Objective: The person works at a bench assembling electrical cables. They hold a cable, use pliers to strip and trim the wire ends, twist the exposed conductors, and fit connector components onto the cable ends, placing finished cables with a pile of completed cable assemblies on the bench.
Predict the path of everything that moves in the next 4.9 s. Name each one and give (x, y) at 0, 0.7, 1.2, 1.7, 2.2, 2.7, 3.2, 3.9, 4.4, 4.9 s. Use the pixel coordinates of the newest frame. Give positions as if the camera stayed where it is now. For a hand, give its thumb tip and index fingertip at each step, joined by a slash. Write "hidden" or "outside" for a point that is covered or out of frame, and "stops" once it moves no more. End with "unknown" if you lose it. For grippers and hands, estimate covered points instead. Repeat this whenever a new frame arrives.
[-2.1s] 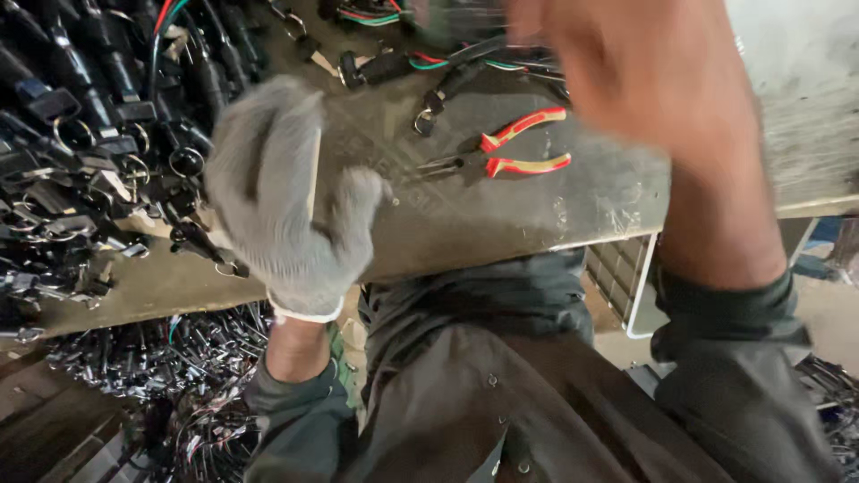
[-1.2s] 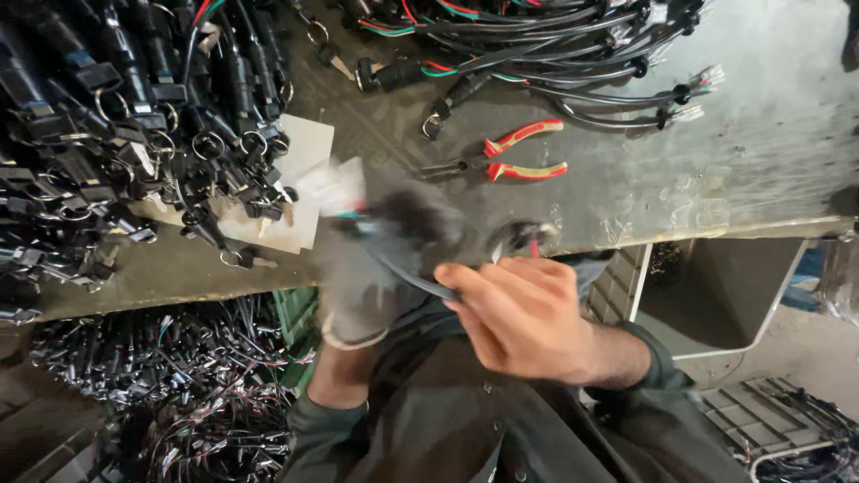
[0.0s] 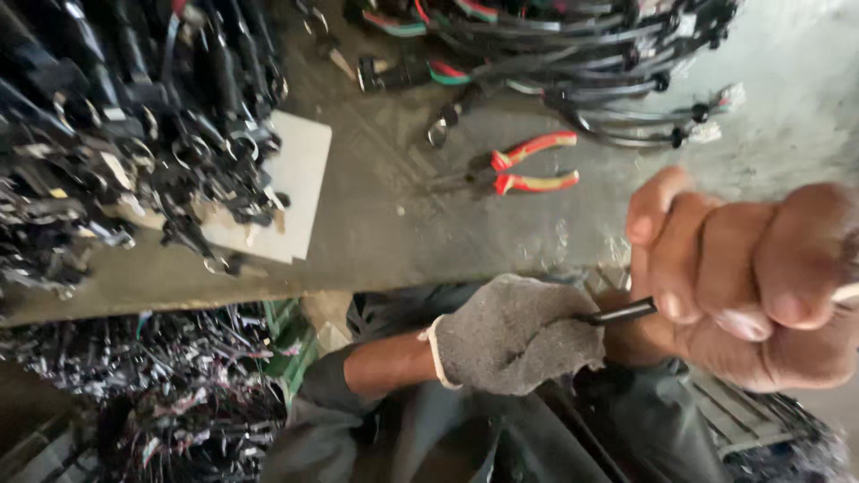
red and yellow needle-nose pliers: (510, 170) (510, 170) (510, 170) (510, 170) (510, 170) (510, 170) (510, 170) (513, 176) (512, 220) (518, 220)
black key switch cable: (624, 314) (369, 226) (383, 204) (391, 182) (393, 173) (404, 160) (395, 214) (484, 132) (573, 175) (573, 174)
left hand: (583, 345)/(584, 347) (461, 208)/(451, 181) (478, 234)/(461, 191) (479, 221)/(466, 190) (466, 215)/(450, 170) (496, 251)/(508, 199) (490, 255)/(495, 246) (448, 220)/(458, 198) (495, 283)/(491, 190) (489, 273)/(473, 176)
right hand: outside/(736, 228) (476, 223)/(468, 194) (483, 233)/(480, 194) (489, 221)/(478, 184) (480, 223)/(474, 188) (487, 232)/(462, 217) (481, 276)/(441, 233) (493, 208)/(527, 159) (485, 215)/(503, 184) (483, 217)/(516, 200)

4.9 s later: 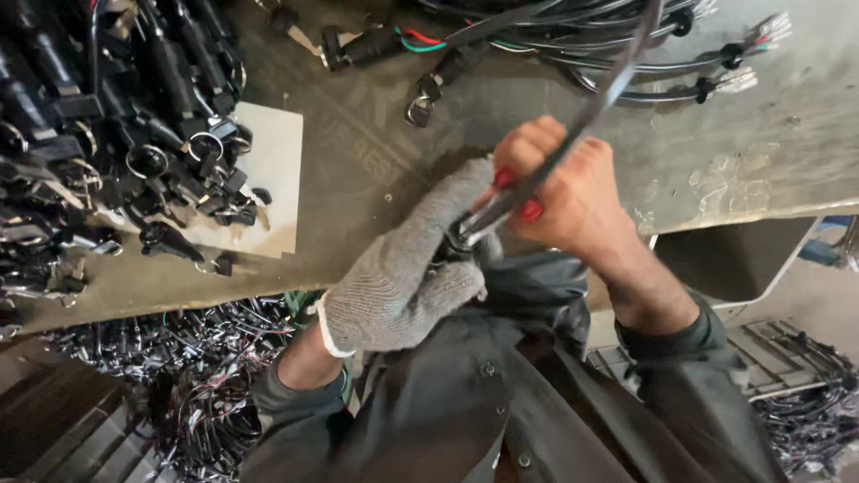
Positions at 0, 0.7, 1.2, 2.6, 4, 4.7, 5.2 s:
red and yellow needle-nose pliers: (510, 199) (511, 205) (508, 215) (509, 144) stops
black key switch cable: (564, 148) (550, 135) (549, 112) (122, 53) hidden hidden hidden
black key switch cable: hidden hidden hidden hidden (545, 307) (442, 257) (337, 217)
left hand: (477, 263)/(450, 159) (479, 240)/(443, 177) (461, 226)/(450, 171) (376, 163)/(284, 63) (485, 291)/(483, 230) (432, 213)/(472, 217) (448, 214)/(419, 181)
right hand: (475, 194)/(509, 175) (469, 195)/(517, 186) (481, 227)/(506, 196) unknown

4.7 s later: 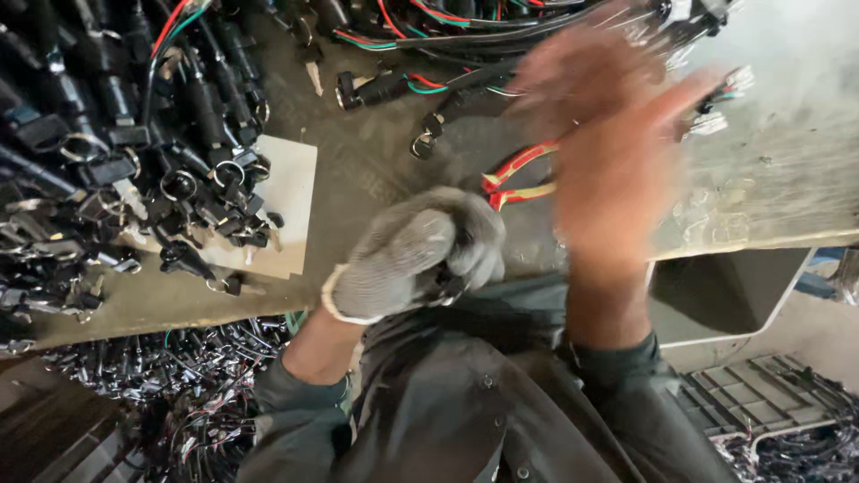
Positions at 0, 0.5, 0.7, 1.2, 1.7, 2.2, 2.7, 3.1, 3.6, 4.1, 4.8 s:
red and yellow needle-nose pliers: (502, 185) (502, 185) (502, 185) (502, 185) (502, 185) (502, 185) (517, 215) (499, 218) (503, 230) (490, 244) (488, 187)
black key switch cable: (450, 275) (355, 240) (356, 234) (367, 196) (377, 232) (338, 113) (510, 156) (528, 165) (512, 153) (521, 140) (364, 202)
left hand: (442, 236)/(476, 241) (454, 239)/(430, 209) (464, 242)/(442, 193) (474, 257)/(481, 219) (475, 266)/(478, 247) (378, 193)/(393, 160) (444, 262)/(461, 223) (459, 292)/(447, 197) (463, 256)/(433, 206) (437, 235)/(429, 195) (388, 223)/(353, 161)
right hand: (556, 159)/(546, 110) (474, 230)/(465, 195) (469, 234)/(461, 197) (475, 239)/(448, 220) (476, 277)/(447, 270) (466, 247)/(492, 165) (491, 219)/(491, 203) (455, 220)/(494, 203) (474, 224)/(498, 208) (470, 249)/(487, 218) (465, 206)/(488, 159)

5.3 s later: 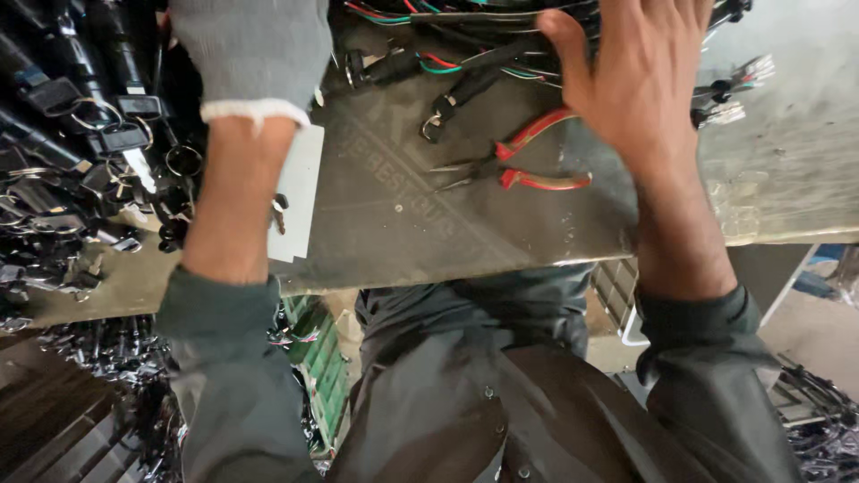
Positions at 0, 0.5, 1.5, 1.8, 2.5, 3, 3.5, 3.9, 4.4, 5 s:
black key switch cable: hidden hidden hidden (567, 124) (434, 279) (525, 313) (579, 332) (372, 167) (331, 248) (402, 122)
pile of black key switch cables: (95, 122) (64, 121) (117, 130) stops

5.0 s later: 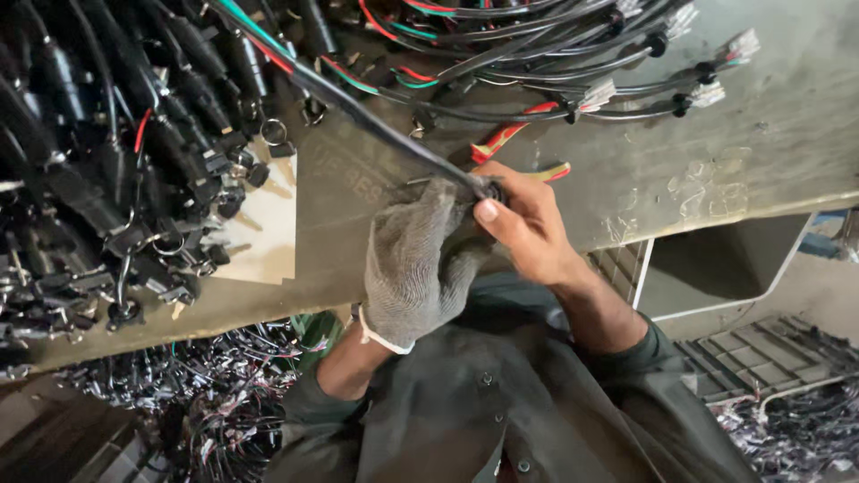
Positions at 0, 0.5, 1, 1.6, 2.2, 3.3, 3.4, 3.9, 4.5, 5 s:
red and yellow needle-nose pliers: (497, 153) (497, 153) (497, 153) (497, 153) (486, 154) (483, 208) (480, 206) (496, 220) (484, 230) (473, 172)
black key switch cable: (383, 131) (341, 222) (342, 355) (386, 111) (407, 115) (487, 128) (496, 127) (539, 136) (571, 163) (369, 164)
left hand: (481, 242)/(450, 181) (462, 259)/(466, 208) (465, 317)/(468, 276) (442, 221)/(455, 183) (417, 235)/(424, 205) (458, 258)/(406, 178) (464, 256)/(410, 179) (446, 232)/(414, 201) (467, 293)/(477, 207) (379, 212)/(310, 139)
right hand: (485, 209)/(472, 202) (459, 242)/(459, 237) (476, 301)/(461, 295) (462, 250)/(472, 184) (475, 189)/(504, 131) (479, 213)/(467, 179) (468, 209)/(470, 181) (466, 209)/(500, 199) (439, 231)/(482, 206) (444, 198)/(475, 143)

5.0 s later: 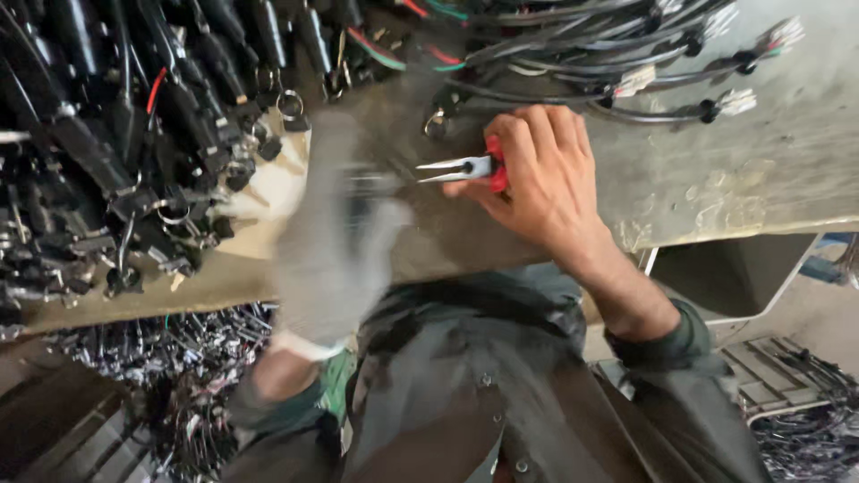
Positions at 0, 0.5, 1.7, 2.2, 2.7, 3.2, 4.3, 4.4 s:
black key switch cable: hidden (486, 36) (438, 295) (391, 253) (621, 338) (365, 103) (334, 207) (335, 202)
left hand: (395, 199)/(331, 116) (389, 125)/(346, 51) (447, 205)/(450, 168) (372, 263)/(391, 239) (568, 345)/(583, 328) (382, 198)/(405, 165) (463, 241)/(442, 205) (456, 236)/(438, 199)
right hand: (458, 191)/(496, 137) (527, 57)/(509, 34) (460, 348)/(444, 349) (409, 285)/(410, 244) outside/(834, 420) (416, 231)/(429, 136) (458, 243)/(472, 190) (458, 241)/(471, 190)

